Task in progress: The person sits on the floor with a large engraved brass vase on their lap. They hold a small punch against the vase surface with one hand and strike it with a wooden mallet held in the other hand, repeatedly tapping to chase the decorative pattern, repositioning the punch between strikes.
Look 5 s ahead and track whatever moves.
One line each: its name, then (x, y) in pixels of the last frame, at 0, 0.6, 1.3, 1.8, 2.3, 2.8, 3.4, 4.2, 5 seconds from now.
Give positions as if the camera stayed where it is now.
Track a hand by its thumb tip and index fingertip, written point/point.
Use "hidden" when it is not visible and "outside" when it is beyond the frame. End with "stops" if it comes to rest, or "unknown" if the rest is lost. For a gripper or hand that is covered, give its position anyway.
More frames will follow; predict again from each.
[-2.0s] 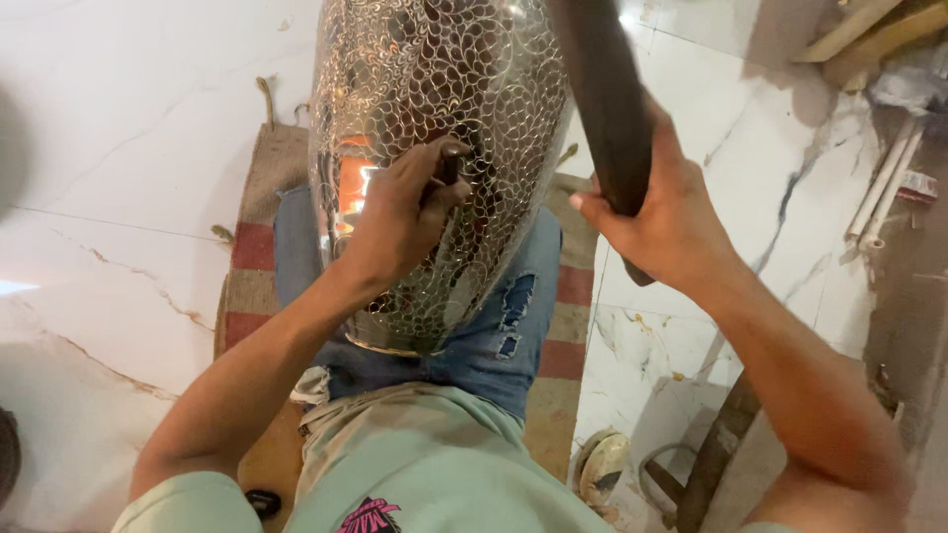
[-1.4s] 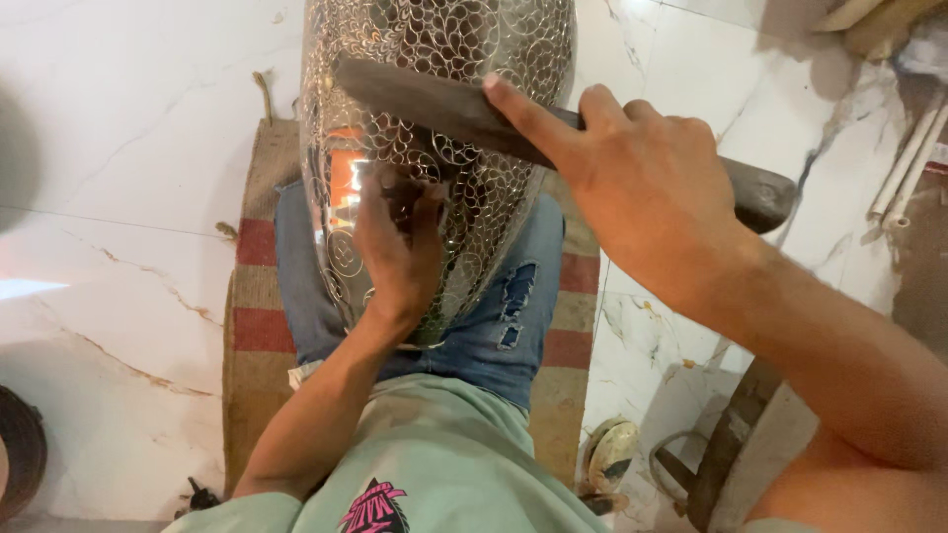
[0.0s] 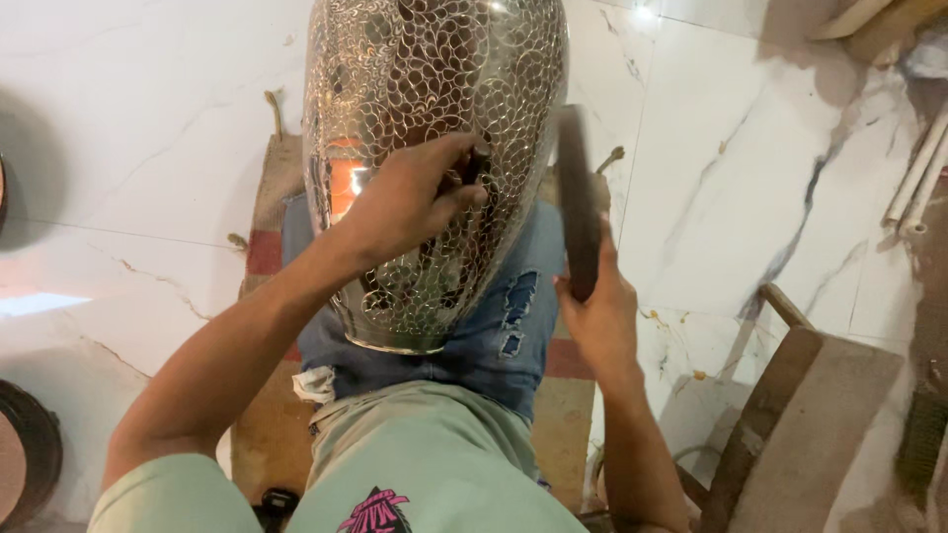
small dark metal punch: (470, 167) (488, 178) (209, 199) (147, 318) (174, 277) (248, 275) (359, 145) (444, 192) (346, 213)
long flat dark wooden mallet stick: (579, 215) (575, 187) (525, 272) (610, 276) (656, 406) (576, 307) (607, 242) (538, 213) (331, 134)
left hand: (487, 194)/(484, 149) (493, 202)/(500, 169) (220, 187)/(200, 175) (140, 299)/(136, 287) (177, 259)/(172, 244) (258, 250)/(245, 239) (386, 173)/(378, 117) (428, 219)/(458, 190) (375, 206)/(356, 199)
right hand: (556, 282)/(600, 218) (598, 221)/(626, 135) (525, 326)/(558, 256) (571, 338)/(648, 297) (527, 394)/(593, 385) (521, 352)/(543, 335) (538, 295)/(585, 262) (554, 253)/(547, 197) (407, 148)/(264, 97)

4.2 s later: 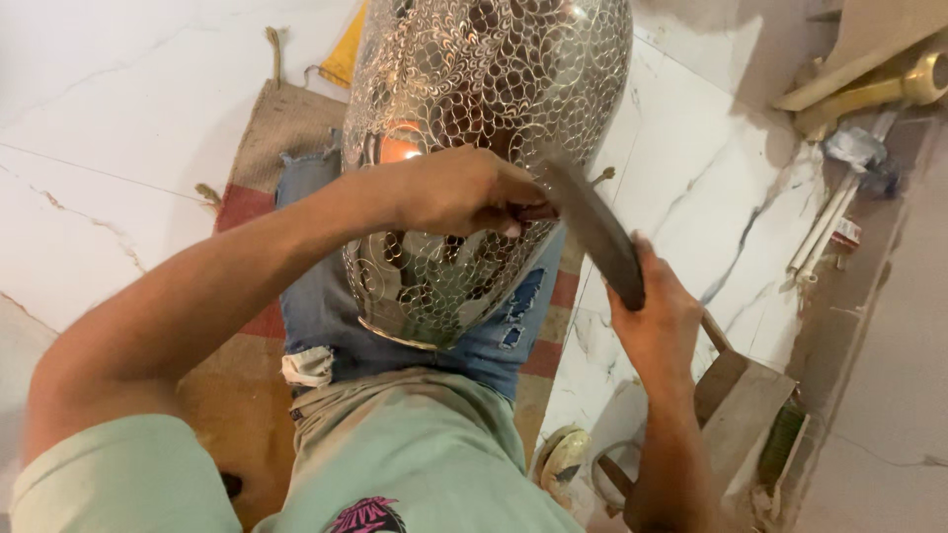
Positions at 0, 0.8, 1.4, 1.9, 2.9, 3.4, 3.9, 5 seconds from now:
small dark metal punch: (530, 212) (428, 216) (417, 223) (455, 191) (545, 209) (511, 172) (428, 207) (509, 176)
long flat dark wooden mallet stick: (607, 244) (519, 165) (447, 162) (532, 131) (631, 248) (664, 173) (592, 149) (625, 170)
left hand: (511, 236)/(543, 212) (458, 214)/(441, 204) (451, 210)/(428, 206) (476, 201)/(465, 169) (530, 233)/(564, 212) (512, 202)/(528, 164) (454, 198)/(429, 183) (518, 198)/(525, 168)
right hand: (606, 279)/(634, 236) (586, 192)/(466, 117) (539, 206)/(452, 94) (606, 181)/(551, 64) (586, 299)/(653, 258) (641, 239)/(689, 158) (635, 163)/(527, 99) (642, 215)/(645, 140)

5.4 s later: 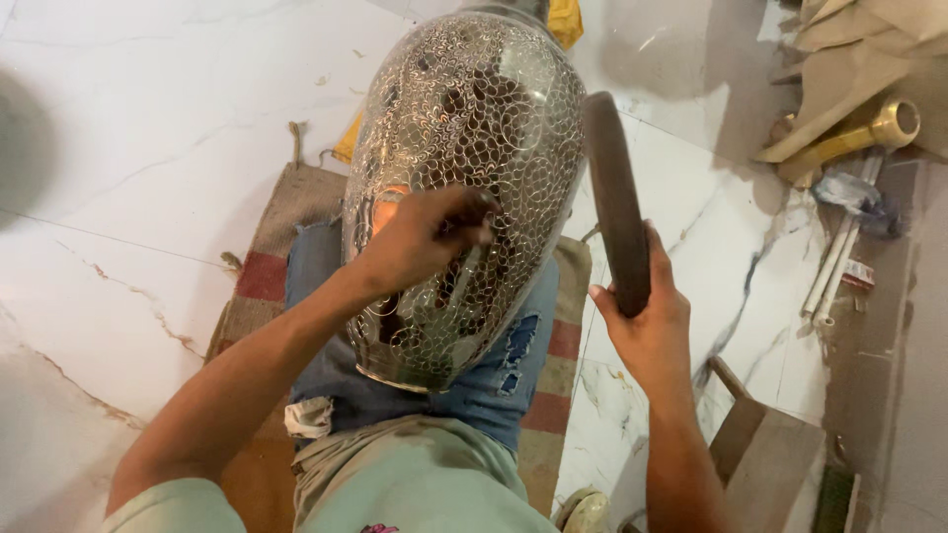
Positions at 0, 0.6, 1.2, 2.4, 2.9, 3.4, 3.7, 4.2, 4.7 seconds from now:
small dark metal punch: (468, 216) (523, 241) (492, 212) (482, 214) (431, 196) (435, 213) (414, 234) (412, 238) (464, 216)
long flat dark wooden mallet stick: (621, 219) (567, 298) (606, 213) (584, 199) (597, 221) (533, 147) (509, 181) (471, 134) (591, 213)
left hand: (490, 234)/(494, 209) (505, 264)/(536, 245) (495, 237)/(506, 201) (488, 236)/(490, 207) (457, 216)/(445, 180) (452, 227)/(447, 192) (440, 241)/(423, 225) (438, 232)/(422, 216) (476, 237)/(475, 206)
right hand: (594, 289)/(650, 227) (566, 347)/(593, 297) (592, 271)/(623, 199) (620, 247)/(600, 169) (582, 291)/(628, 223) (542, 198)/(524, 93) (533, 187)/(421, 144) (480, 173)/(434, 60) (616, 244)/(569, 173)

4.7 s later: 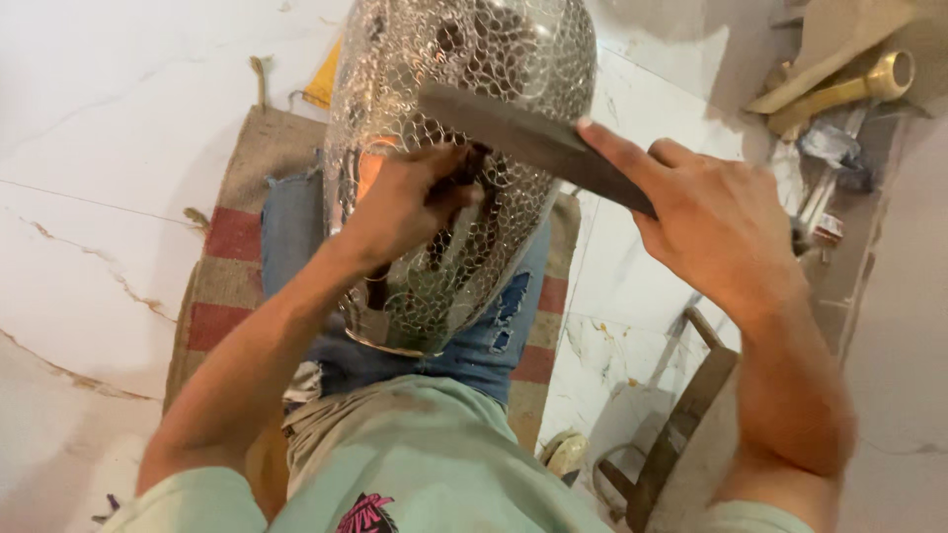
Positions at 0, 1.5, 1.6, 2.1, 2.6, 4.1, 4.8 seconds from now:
small dark metal punch: (464, 169) (352, 397) (289, 335) (505, 166) (533, 209) (445, 187) (524, 200)
long flat dark wooden mallet stick: (607, 169) (543, 304) (543, 303) (578, 294) (611, 275) (633, 143) (633, 209)
left hand: (476, 193)/(475, 158) (374, 398)/(361, 385) (307, 338)/(295, 324) (518, 195)/(522, 165) (514, 218)/(546, 216) (472, 186)/(453, 163) (519, 220)/(544, 198)
right hand: (630, 203)/(586, 121) (518, 320)/(542, 291) (516, 321)/(537, 294) (531, 323)/(580, 289) (561, 304)/(617, 271) (629, 153)/(547, 61) (595, 265)/(650, 212)

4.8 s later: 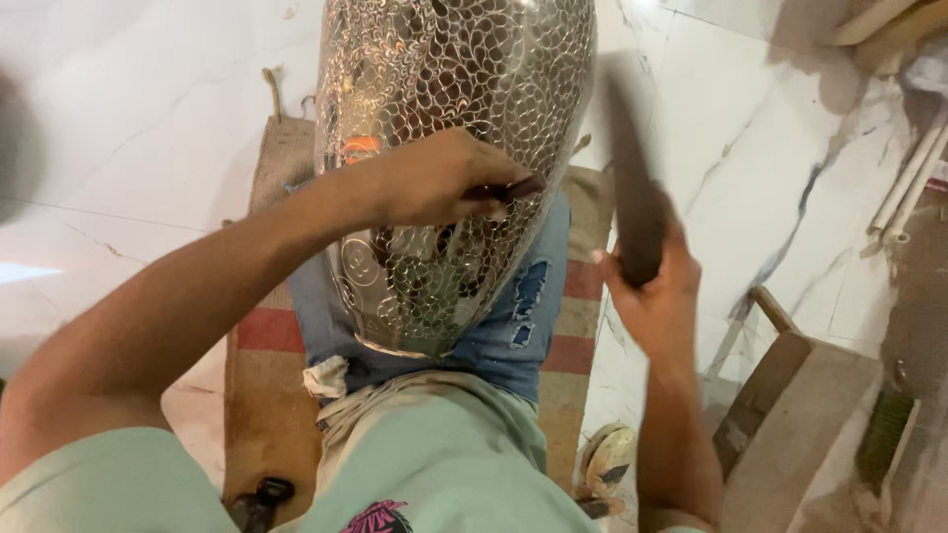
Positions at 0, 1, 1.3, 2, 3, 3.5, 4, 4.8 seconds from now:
small dark metal punch: (508, 190) (540, 199) (511, 164) (428, 182) (531, 195) (315, 99) (244, 239) (366, 154)
long flat dark wooden mallet stick: (635, 190) (628, 247) (625, 198) (568, 92) (603, 244) (579, 284) (642, 272) (631, 253)
left hand: (502, 213)/(531, 185) (516, 215)/(556, 200) (504, 195)/(520, 162) (454, 181)/(436, 162) (521, 221)/(553, 192) (341, 107)/(323, 73) (258, 224)/(241, 208) (408, 174)/(372, 136)
right hand: (599, 255)/(653, 192) (572, 277)/(610, 250) (621, 236)/(668, 172) (603, 140)/(599, 14) (592, 275)/(647, 242) (544, 311)/(587, 274) (568, 330)/(636, 299) (555, 317)/(629, 267)

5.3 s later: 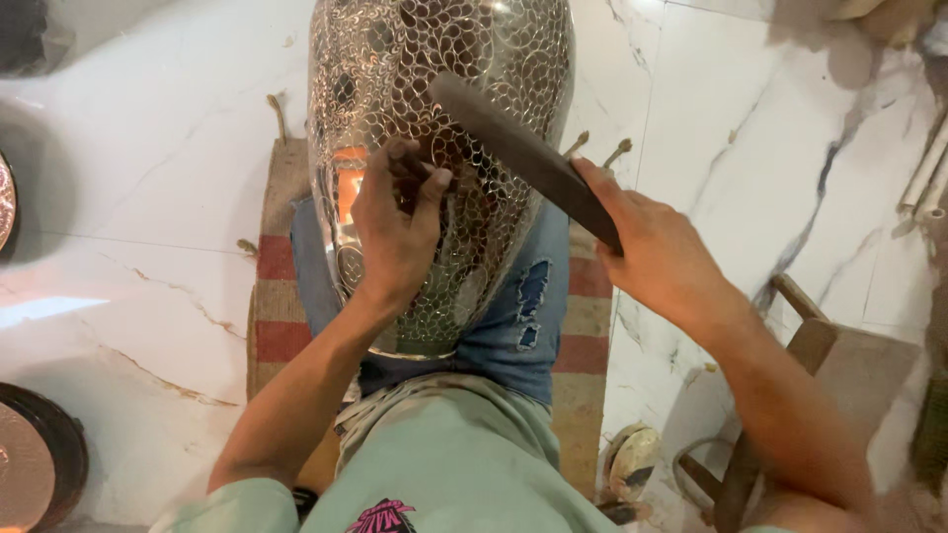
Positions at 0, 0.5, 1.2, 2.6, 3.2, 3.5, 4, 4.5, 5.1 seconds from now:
small dark metal punch: (413, 175) (429, 161) (515, 198) (521, 218) (482, 161) (412, 135) (405, 163) (463, 143) (525, 163)
long flat dark wooden mallet stick: (563, 181) (569, 124) (582, 234) (606, 271) (641, 141) (587, 152) (526, 35) (600, 83) (560, 252)
left hand: (442, 171)/(413, 145) (457, 169)/(443, 138) (497, 216)/(522, 194) (496, 230)/(510, 226) (483, 185)/(501, 151) (447, 146)/(420, 113) (435, 165)/(410, 144) (475, 168)/(474, 135) (510, 192)/(547, 164)
right hand: (606, 241)/(587, 152) (568, 145)/(527, 13) (573, 277)/(613, 250) (554, 288)/(582, 278) (602, 233)/(628, 168) (596, 231)/(622, 141) (529, 95)/outside (625, 157)/(596, 72) (548, 300)/(593, 250)

